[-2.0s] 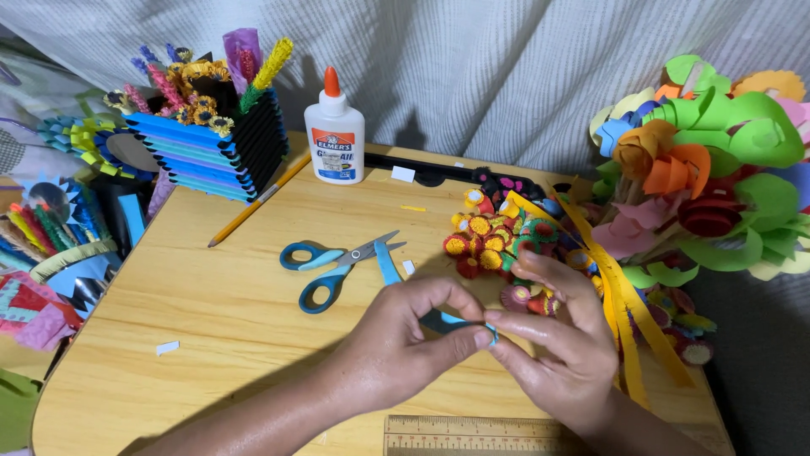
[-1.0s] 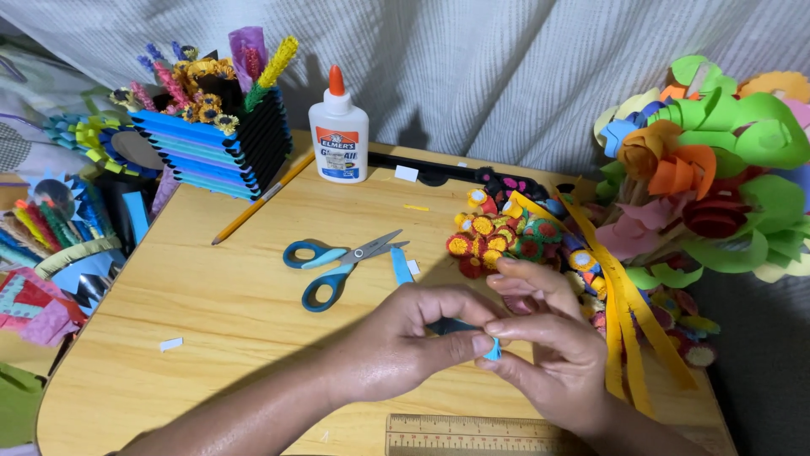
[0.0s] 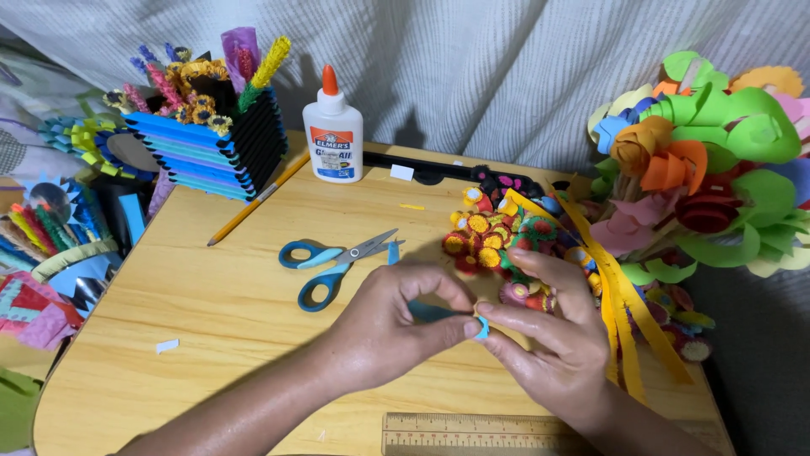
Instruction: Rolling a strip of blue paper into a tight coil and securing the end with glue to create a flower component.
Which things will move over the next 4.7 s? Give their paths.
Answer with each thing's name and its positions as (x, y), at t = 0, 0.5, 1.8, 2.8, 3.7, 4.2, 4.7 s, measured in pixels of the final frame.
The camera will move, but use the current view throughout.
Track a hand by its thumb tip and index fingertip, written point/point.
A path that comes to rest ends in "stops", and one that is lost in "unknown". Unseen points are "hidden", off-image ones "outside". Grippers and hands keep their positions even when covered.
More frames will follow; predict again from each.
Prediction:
light blue fringed paper strip: (476, 324) (478, 331) (480, 323) (453, 319) (484, 335) (452, 318) (478, 322)
left hand: (482, 324)/(470, 319) (480, 324)/(468, 327) (482, 322)/(472, 322) (488, 336)/(482, 323) (486, 330)/(473, 329) (489, 336)/(487, 327) (484, 322)/(467, 324)
right hand: (479, 330)/(486, 305) (478, 337)/(483, 313) (479, 328)/(488, 305) (474, 346)/(489, 308) (479, 339)/(486, 313) (471, 344)/(487, 311) (477, 331)/(486, 304)

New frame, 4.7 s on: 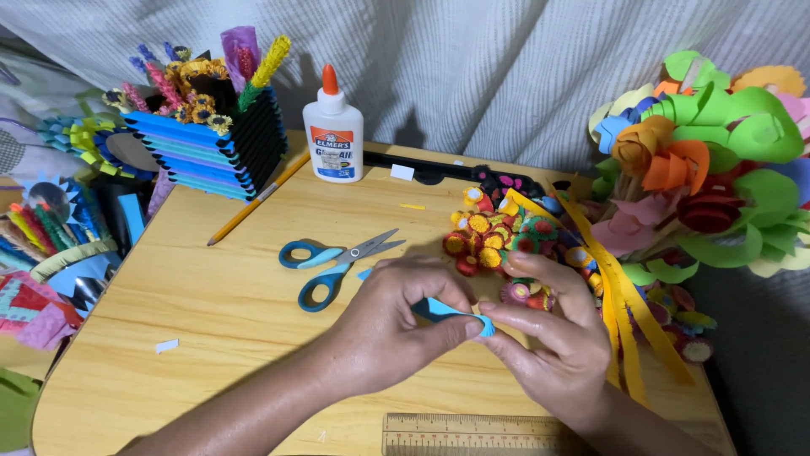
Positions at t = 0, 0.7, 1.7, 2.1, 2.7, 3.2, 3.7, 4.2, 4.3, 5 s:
light blue fringed paper strip: (478, 322) (478, 326) (484, 345) (452, 326) (484, 327) (479, 330) (483, 352) (448, 321) (448, 321) (477, 327)
left hand: (485, 322)/(468, 324) (472, 325)/(458, 325) (484, 342)/(484, 331) (495, 346)/(480, 337) (485, 326)/(469, 330) (477, 320)/(463, 328) (483, 340)/(490, 344) (491, 339)/(474, 329) (490, 335)/(472, 326) (476, 324)/(466, 326)
right hand: (477, 331)/(487, 304) (479, 330)/(485, 307) (468, 356)/(483, 316) (480, 344)/(490, 324) (484, 326)/(488, 304) (476, 332)/(481, 312) (475, 351)/(482, 329) (467, 345)/(483, 317) (476, 334)/(482, 318) (474, 332)/(482, 309)

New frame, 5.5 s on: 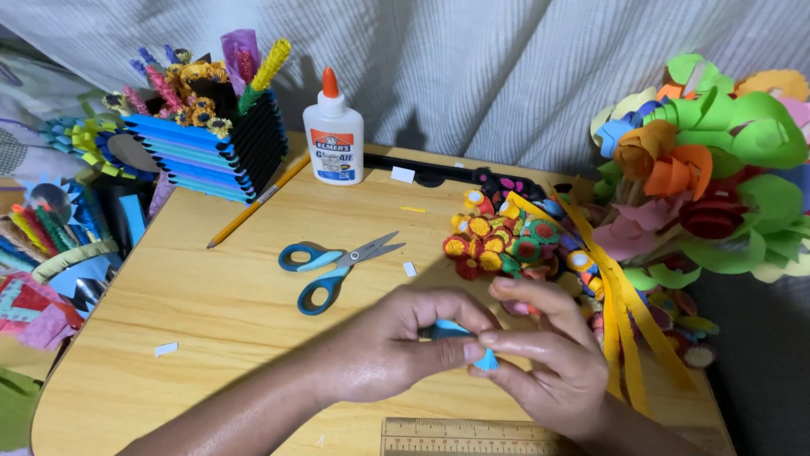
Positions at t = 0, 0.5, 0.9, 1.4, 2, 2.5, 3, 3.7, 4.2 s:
light blue fringed paper strip: (486, 357) (451, 330) (472, 328) (471, 328) (478, 345) (454, 330) (451, 330) (482, 338) (486, 354)
left hand: (483, 348)/(492, 350) (489, 345)/(475, 334) (482, 333)/(466, 329) (477, 331)/(470, 334) (484, 353)/(495, 345) (492, 353)/(475, 342) (493, 343)/(470, 339) (478, 337)/(468, 340) (483, 349)/(473, 345)
right hand: (479, 362)/(487, 335) (478, 344)/(485, 322) (482, 339)/(488, 312) (477, 335)/(483, 313) (482, 359)/(488, 333) (478, 344)/(490, 321) (476, 343)/(484, 322) (479, 337)/(488, 316) (476, 357)/(488, 333)

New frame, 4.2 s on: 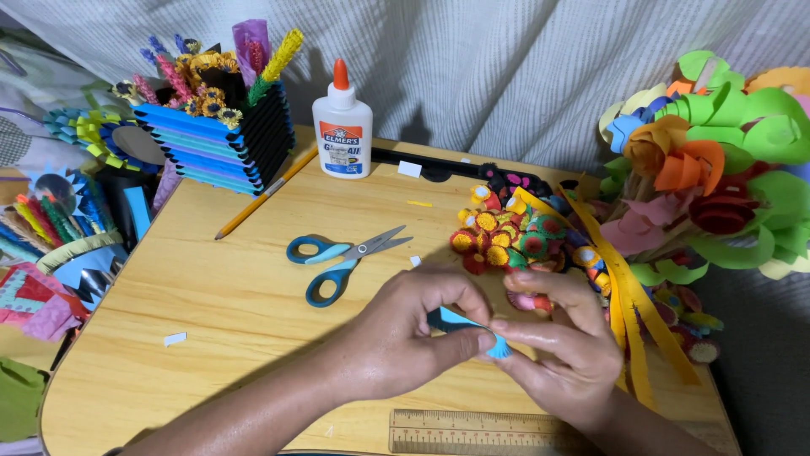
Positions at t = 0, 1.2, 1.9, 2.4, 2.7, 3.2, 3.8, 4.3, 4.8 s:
light blue fringed paper strip: (496, 345) (492, 326) (498, 344) (462, 321) (459, 317) (491, 326) (496, 332) (494, 333) (458, 314)
left hand: (494, 339)/(484, 335) (493, 322)/(481, 328) (494, 339)/(508, 329) (506, 345)/(494, 330) (502, 340)/(488, 324) (491, 320)/(482, 320) (496, 319)/(487, 322) (497, 333)/(499, 323) (500, 332)/(496, 321)
right hand: (485, 347)/(499, 323) (495, 331)/(504, 304) (487, 347)/(500, 316) (492, 339)/(503, 314) (492, 333)/(501, 315) (491, 328)/(498, 304) (492, 333)/(501, 310) (479, 348)/(498, 311) (492, 334)/(496, 311)

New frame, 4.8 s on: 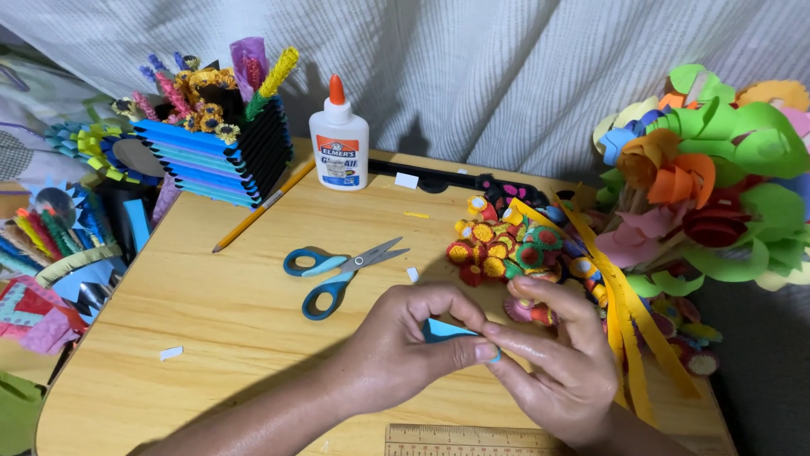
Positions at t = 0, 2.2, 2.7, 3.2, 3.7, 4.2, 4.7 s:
light blue fringed paper strip: (453, 329) (413, 273) (417, 269) (415, 274) (439, 299) (451, 297) (456, 308)
left hand: (495, 348)/(491, 336) (425, 274)/(423, 267) (431, 271)/(425, 265) (435, 272)/(426, 272) (453, 296)/(451, 289) (447, 293)/(438, 296) (450, 301)/(444, 297)

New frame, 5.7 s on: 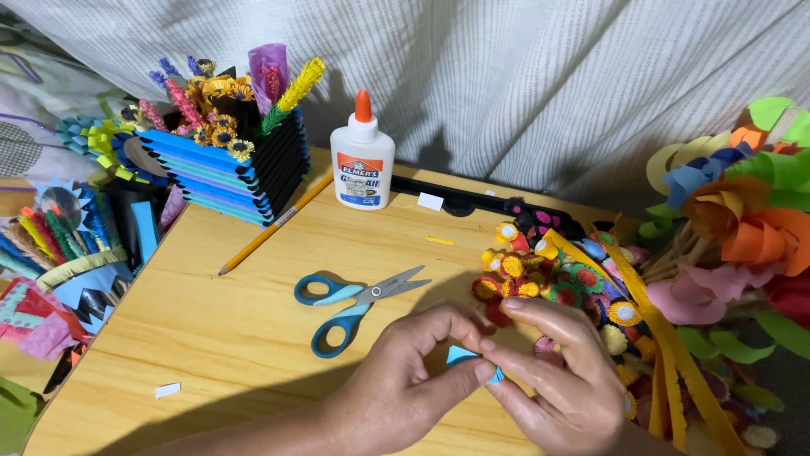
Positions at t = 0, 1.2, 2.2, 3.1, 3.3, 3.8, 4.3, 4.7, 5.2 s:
light blue fringed paper strip: (476, 362) (498, 394) (491, 365) (491, 370) (487, 380) (494, 372) (498, 398) (492, 379) (476, 356)
left hand: (491, 362)/(488, 352) (491, 385)/(514, 370) (488, 362)/(473, 356) (483, 360)/(470, 357) (485, 356)/(467, 358) (487, 370)/(485, 358) (487, 382)/(486, 372) (488, 380)/(491, 368) (482, 360)/(486, 347)
right hand: (491, 362)/(486, 346) (481, 399)/(494, 366) (492, 365)/(497, 339) (481, 373)/(495, 349) (466, 396)/(482, 355) (485, 380)/(483, 348) (490, 405)/(490, 374) (479, 407)/(486, 350) (495, 366)/(492, 328)

